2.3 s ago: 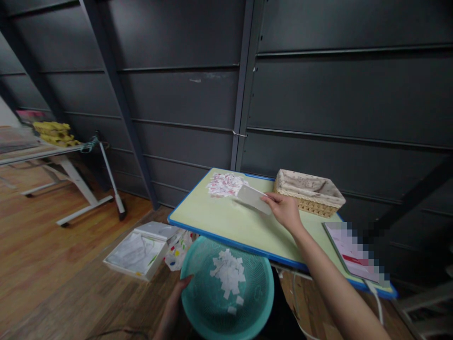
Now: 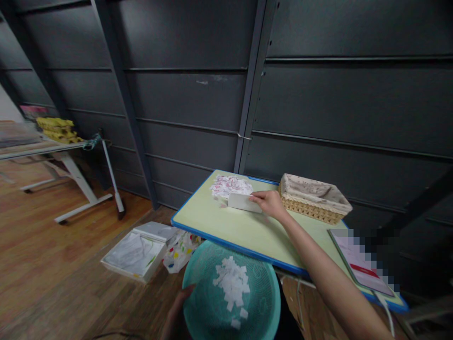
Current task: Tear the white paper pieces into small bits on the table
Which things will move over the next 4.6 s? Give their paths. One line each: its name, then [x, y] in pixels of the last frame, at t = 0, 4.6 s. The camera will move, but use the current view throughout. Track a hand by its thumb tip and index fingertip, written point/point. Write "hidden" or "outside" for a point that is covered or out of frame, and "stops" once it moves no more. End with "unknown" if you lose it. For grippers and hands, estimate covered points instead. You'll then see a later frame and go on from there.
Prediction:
white card: [244, 203] [253, 193]
right hand: [251, 197]/[248, 198] [262, 191]/[257, 191]

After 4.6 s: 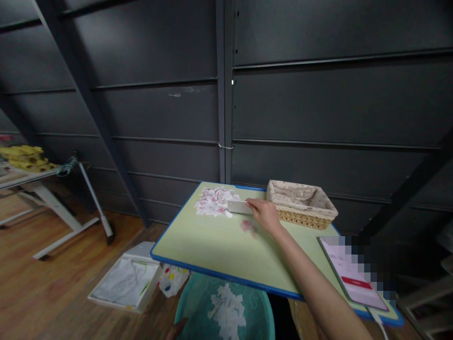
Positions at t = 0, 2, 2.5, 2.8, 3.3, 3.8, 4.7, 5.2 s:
white card: [240, 207] [239, 219] [237, 222] [235, 222] [235, 220] [244, 221] [251, 222] [252, 224]
right hand: [248, 204]/[244, 203] [249, 212]/[244, 212] [245, 216]/[241, 215] [244, 216]/[240, 216] [245, 214]/[240, 214] [250, 208]/[246, 214] [255, 209]/[252, 213] [257, 209]/[252, 211]

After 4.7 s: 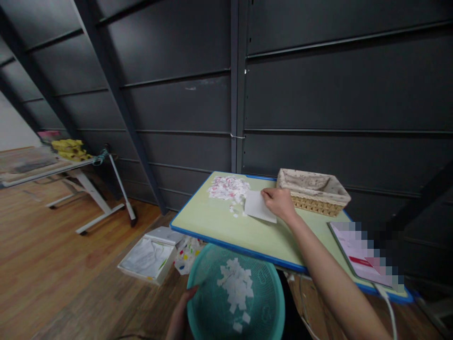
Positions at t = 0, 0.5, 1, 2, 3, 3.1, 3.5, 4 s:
small white paper scrap: [244, 214] [243, 220] [241, 228] [234, 235] hidden hidden hidden hidden
left hand: [203, 286]/[207, 284] [200, 285]/[202, 283] [203, 284]/[203, 278] [201, 279]/[206, 273] [200, 279]/[207, 279] [200, 278]/[208, 275] [199, 280]/[204, 271] [200, 279]/[209, 276]
right hand: [264, 194]/[261, 198] [265, 194]/[261, 196] [261, 197]/[257, 200] [258, 200]/[255, 203] [256, 197]/[254, 198] [260, 192]/[257, 193] stops

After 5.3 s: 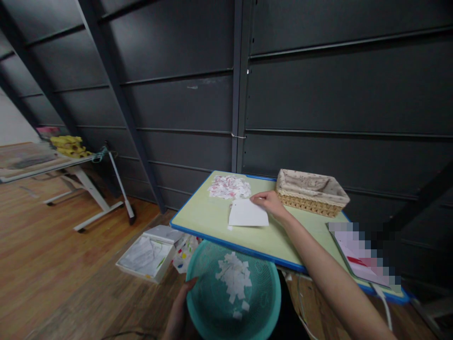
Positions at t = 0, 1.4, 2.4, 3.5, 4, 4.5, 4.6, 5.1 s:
white card: [248, 213] [258, 198] [260, 206] [262, 208] [250, 200] [264, 206] [265, 207] [266, 210]
small white paper scrap: hidden hidden [241, 213] [242, 216] [243, 217] [245, 221] [245, 221] [246, 225]
left hand: [200, 278]/[206, 272] [199, 275]/[207, 273] [200, 278]/[204, 283] [200, 280]/[206, 272] [200, 278]/[208, 274] [201, 279]/[208, 283] [201, 279]/[206, 285] [201, 280]/[209, 278]
right hand: [253, 200]/[249, 202] [268, 189]/[263, 191] [268, 194]/[264, 196] [267, 195]/[264, 197] [260, 192]/[256, 192] [269, 196]/[266, 198] stops

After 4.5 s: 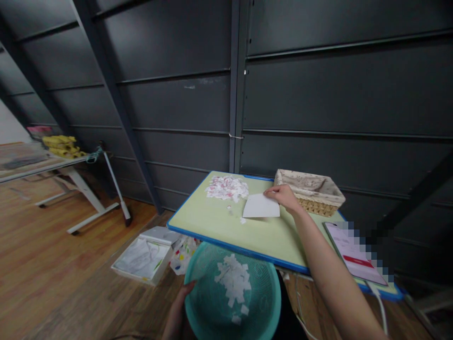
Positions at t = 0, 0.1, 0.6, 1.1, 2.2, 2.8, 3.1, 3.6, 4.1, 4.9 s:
white card: [261, 206] [262, 207] [263, 210] [262, 208] [262, 214] [255, 220] [254, 219] [256, 219] [250, 222] [246, 202]
small white paper scrap: [243, 221] [242, 221] [243, 225] [244, 225] [241, 231] [238, 235] [234, 238] [233, 239] [228, 242] hidden
left hand: [198, 281]/[205, 284] [198, 281]/[203, 287] [198, 282]/[206, 279] [198, 282]/[206, 276] [197, 281]/[203, 280] [199, 282]/[204, 277] [200, 281]/[202, 279] [199, 281]/[208, 277] [197, 280]/[206, 279] [197, 280]/[204, 273]
right hand: [266, 196]/[263, 198] [266, 197]/[264, 199] [265, 198]/[264, 200] [266, 197]/[264, 199] [263, 201]/[261, 203] [256, 206]/[254, 209] [254, 206]/[252, 208] [255, 205]/[254, 207] [249, 209]/[248, 210] [256, 192]/[254, 194]

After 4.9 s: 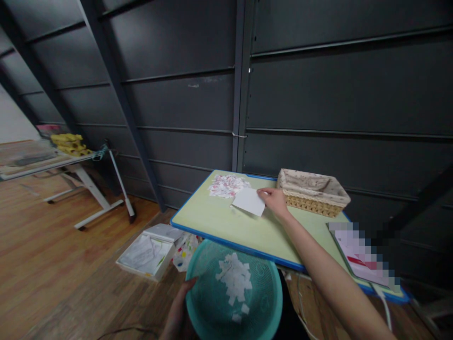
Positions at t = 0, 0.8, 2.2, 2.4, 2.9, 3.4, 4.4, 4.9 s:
white card: [249, 201] [256, 203] [262, 206] [256, 197] [255, 202] [254, 200] [259, 200] [262, 205]
small white paper scrap: hidden [238, 209] [245, 218] stops
left hand: [200, 277]/[207, 271] [199, 278]/[205, 284] [200, 277]/[209, 274] [201, 278]/[210, 273] [201, 278]/[210, 274] [200, 278]/[210, 275] [200, 278]/[207, 283] [200, 279]/[208, 275]
right hand: [259, 192]/[257, 193] [265, 193]/[261, 194] [268, 194]/[264, 195] [268, 188]/[265, 189] [265, 191]/[261, 192] [265, 191]/[260, 192] [269, 190]/[265, 191] [270, 193]/[266, 194]

